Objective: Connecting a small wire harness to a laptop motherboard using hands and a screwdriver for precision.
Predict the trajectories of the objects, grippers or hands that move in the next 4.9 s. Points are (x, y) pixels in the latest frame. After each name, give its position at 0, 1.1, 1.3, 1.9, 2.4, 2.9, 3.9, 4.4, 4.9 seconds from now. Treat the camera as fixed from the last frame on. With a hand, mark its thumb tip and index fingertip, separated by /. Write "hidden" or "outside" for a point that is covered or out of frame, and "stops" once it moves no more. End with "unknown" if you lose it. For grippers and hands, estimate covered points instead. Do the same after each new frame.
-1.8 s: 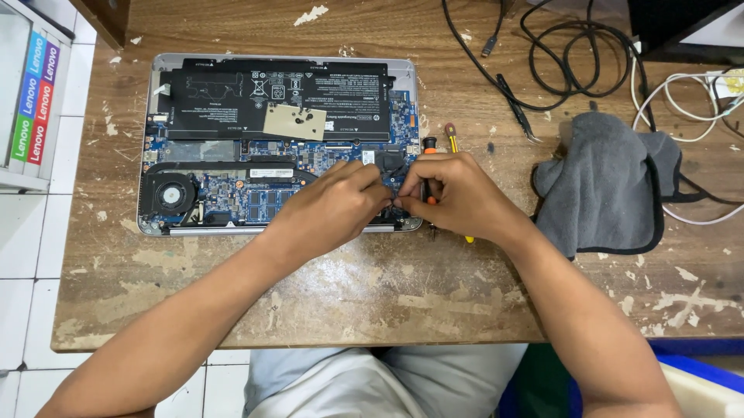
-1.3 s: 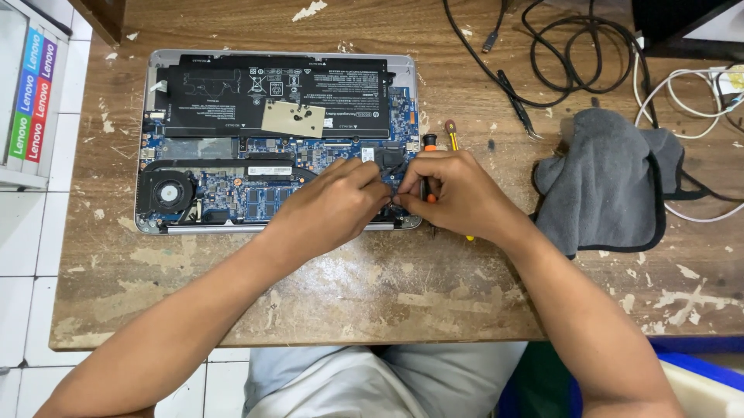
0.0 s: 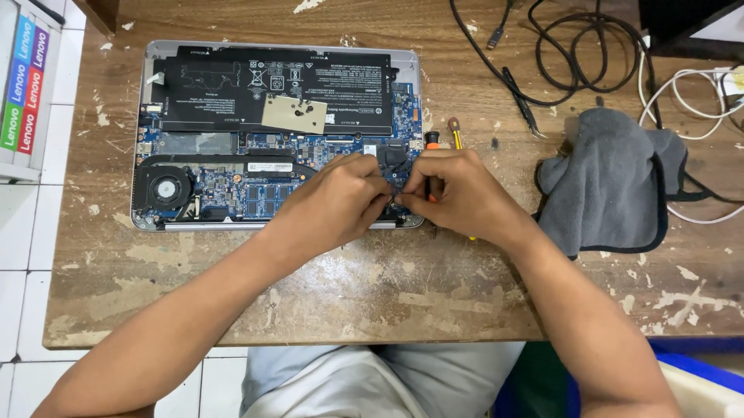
yellow toothbrush: (458, 143) (458, 143) (458, 143) (458, 143) (458, 143) (458, 143) (458, 143) (458, 143) (469, 178)
small black wire harness: (393, 197) (394, 196) (393, 195) (393, 196) (394, 195) (392, 193) (392, 199) (394, 197) (402, 185)
left hand: (379, 197)/(383, 199) (382, 201)/(384, 197) (380, 198)/(382, 198) (381, 195)/(387, 194) (382, 194)/(384, 195) (383, 194)/(386, 195) (388, 202)/(392, 201) (392, 198)/(393, 198) (400, 189)/(405, 188)
right hand: (405, 200)/(405, 195) (401, 201)/(398, 188) (400, 203)/(397, 191) (401, 202)/(398, 192) (402, 200)/(397, 194) (416, 185)/(410, 182) (457, 153)/(453, 152) (474, 148)/(477, 142) (457, 163)/(472, 146)

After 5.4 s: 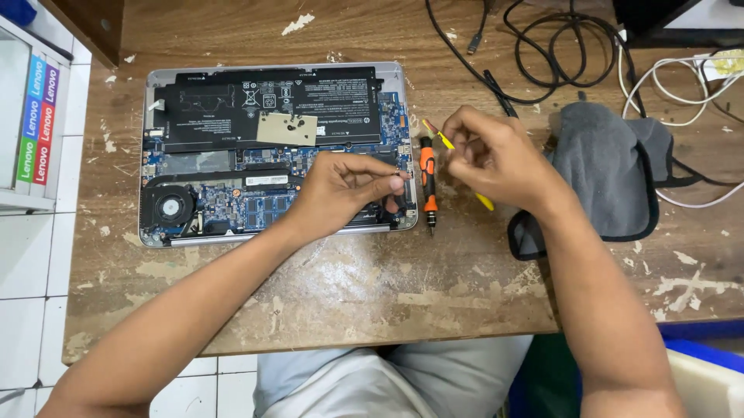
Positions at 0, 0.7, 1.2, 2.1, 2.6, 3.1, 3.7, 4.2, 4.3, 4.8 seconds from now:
yellow toothbrush: (453, 151) (422, 169) (428, 172) (419, 186) (422, 188) (435, 173) (427, 177) (427, 179) (428, 177) (428, 170)
left hand: (399, 183)/(405, 175) (398, 182)/(406, 176) (398, 181)/(406, 179) (400, 186)/(406, 183) (402, 190)/(406, 185) (400, 188)/(404, 184) (404, 194)/(409, 191) (406, 197)/(408, 193) stops
right hand: (455, 158)/(447, 142) (397, 170)/(395, 165) (397, 171)/(394, 171) (401, 176)/(400, 179) (403, 181)/(405, 184) (406, 170)/(401, 171) (397, 177)/(396, 180) stops

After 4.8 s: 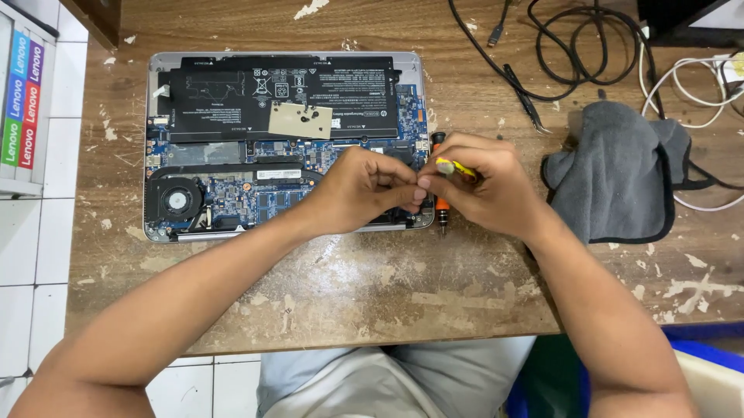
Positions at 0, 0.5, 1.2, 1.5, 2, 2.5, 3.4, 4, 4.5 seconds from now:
small black wire harness: (420, 185) (418, 188) (422, 178) stops
left hand: (424, 197)/(429, 192) (423, 198)/(424, 191) (422, 189)/(424, 185) (418, 183)/(425, 184) (419, 180)/(426, 181) (417, 179)/(425, 181) (417, 175)/(423, 178) (421, 183)/(426, 186) (422, 182)/(423, 180)
right hand: (418, 178)/(421, 179) (420, 189)/(423, 188) (427, 170)/(426, 173) (431, 165)/(430, 174) (424, 171)/(423, 174) (425, 166)/(426, 171) (431, 164)/(428, 165) (425, 169)/(424, 166) (425, 169)/(425, 167)

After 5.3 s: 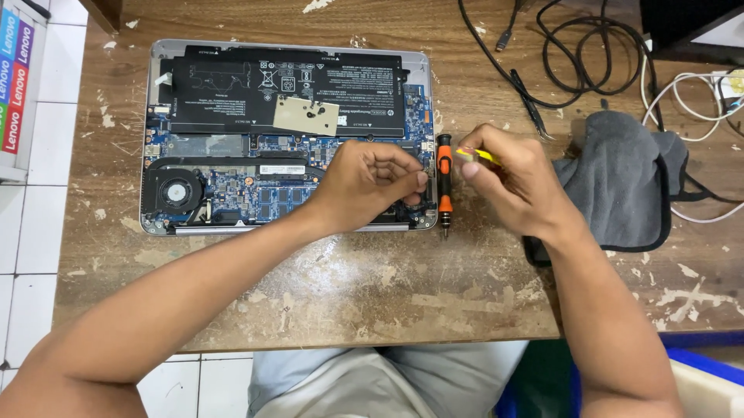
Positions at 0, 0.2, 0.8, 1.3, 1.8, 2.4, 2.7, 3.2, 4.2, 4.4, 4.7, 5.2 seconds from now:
yellow toothbrush: (484, 156) (468, 162) (459, 169) (461, 173) (459, 164) (463, 165) (470, 153) (457, 176) (475, 146) (453, 174) (462, 170) (462, 158)
right hand: (460, 168)/(459, 169) (476, 153)/(474, 191) (444, 166)/(451, 180) (444, 168)/(450, 193) (445, 159)/(450, 180) (450, 161)/(454, 187) (455, 148)/(460, 173) (437, 171)/(444, 195) (460, 142)/(464, 167) (438, 171)/(445, 194) (448, 167)/(451, 188) (445, 155)/(449, 170)

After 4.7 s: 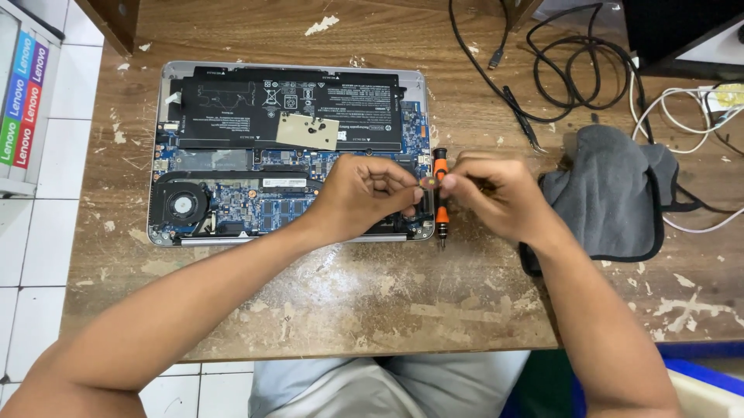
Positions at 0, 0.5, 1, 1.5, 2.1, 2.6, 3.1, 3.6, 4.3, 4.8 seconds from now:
yellow toothbrush: (456, 182) (456, 171) (462, 168) (458, 173) (455, 185) (452, 186) (451, 185) (451, 182) (452, 186) (460, 181)
right hand: (442, 179)/(446, 200) (439, 168)/(444, 182) (447, 163)/(452, 185) (447, 162)/(438, 182) (428, 185)/(424, 183) (432, 180)/(427, 179) (429, 182)/(426, 181) (430, 185)/(427, 184) (433, 186)/(428, 181) (427, 183)/(435, 191)

